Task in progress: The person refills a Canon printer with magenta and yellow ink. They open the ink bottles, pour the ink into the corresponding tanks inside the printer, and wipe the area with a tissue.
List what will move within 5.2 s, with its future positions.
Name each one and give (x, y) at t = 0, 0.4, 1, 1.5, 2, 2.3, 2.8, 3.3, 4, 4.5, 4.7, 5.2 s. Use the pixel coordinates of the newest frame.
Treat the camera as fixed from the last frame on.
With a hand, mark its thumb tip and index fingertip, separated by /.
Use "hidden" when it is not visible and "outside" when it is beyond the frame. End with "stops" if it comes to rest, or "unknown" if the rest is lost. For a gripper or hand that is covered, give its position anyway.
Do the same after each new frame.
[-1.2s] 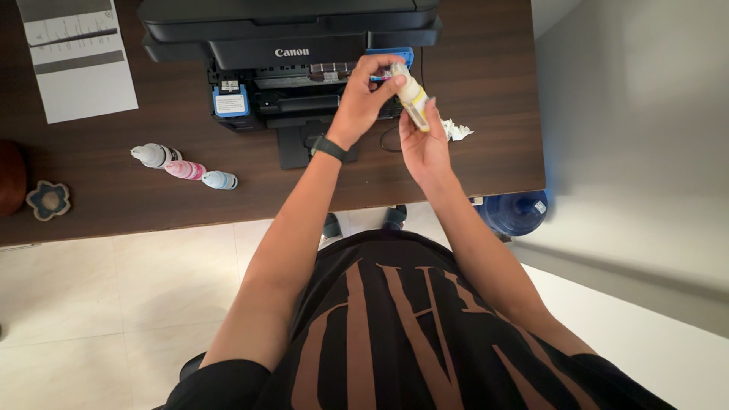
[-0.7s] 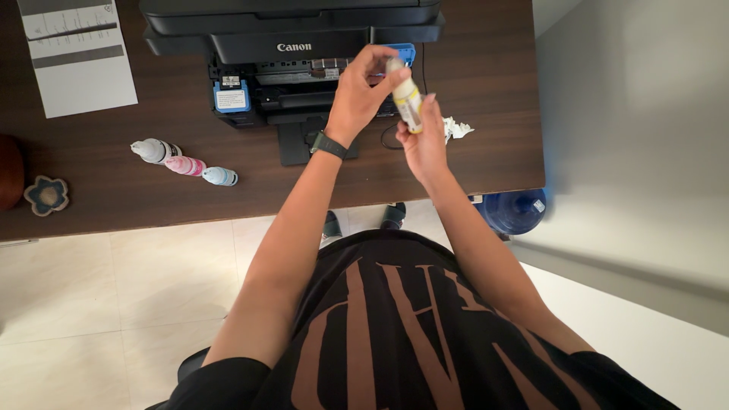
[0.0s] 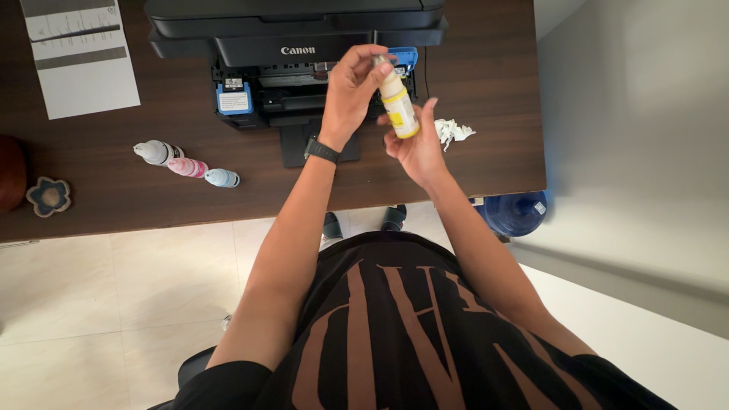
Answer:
yellow ink bottle: (396, 101) (396, 98) (397, 98) (396, 94) (391, 100) (399, 104) (394, 119) (267, 162) (226, 168) (218, 177) stops
crumpled white tissue: (453, 132) (453, 132) (453, 132) (453, 132) (453, 132) (453, 132) (453, 132) (453, 132) (453, 132) (453, 132) (483, 144) (400, 141)
left hand: (387, 68)/(386, 55) (387, 66)/(384, 52) (386, 65)/(384, 51) (382, 63)/(380, 50) (383, 64)/(382, 50) (387, 72)/(389, 58) (384, 94)/(380, 66) (292, 163)/(271, 143) (258, 178)/(244, 170) (318, 172)/(312, 170) (380, 163)/(377, 156) (396, 139)/(395, 123)
right hand: (430, 104)/(397, 109) (429, 105)/(404, 105) (430, 100)/(395, 104) (420, 105)/(403, 98) (421, 103)/(394, 107) (422, 101)/(396, 110) (414, 111)/(390, 118) (307, 152)/(303, 139) (241, 174)/(239, 153) (347, 143)/(348, 130) (438, 133)/(444, 122) (408, 145)/(411, 139)

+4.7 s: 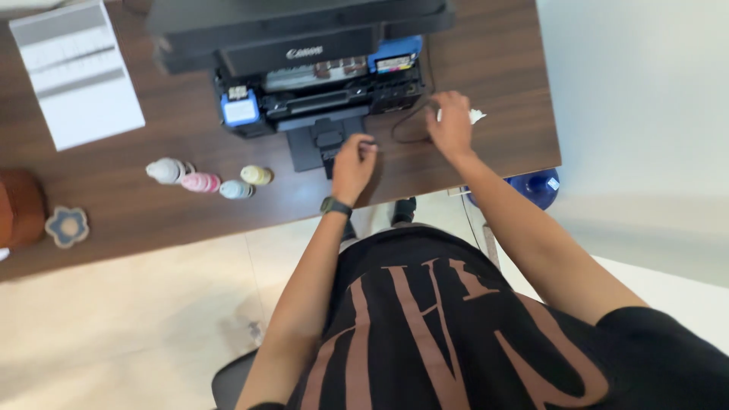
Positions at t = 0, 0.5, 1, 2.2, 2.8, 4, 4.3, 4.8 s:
crumpled white tissue: (472, 115) (389, 122) (323, 133) (310, 129) (316, 123) (332, 128) (339, 133) (333, 140)
small black ink tank cap: (411, 76) (411, 76) (411, 76) (362, 90) (366, 87) stops
left hand: (372, 147)/(368, 140) (386, 120)/(382, 103) (322, 123)/(322, 118) (311, 126)/(310, 123) (316, 120)/(316, 116) (335, 127)/(331, 122) (335, 134)/(332, 122) (328, 140)/(327, 138)
right hand: (427, 110)/(431, 97) (398, 125)/(400, 119) (344, 139)/(332, 132) (369, 87)/(368, 81) (375, 87)/(369, 84) (374, 90)/(366, 88) (341, 135)/(337, 131) (340, 140)/(332, 140)

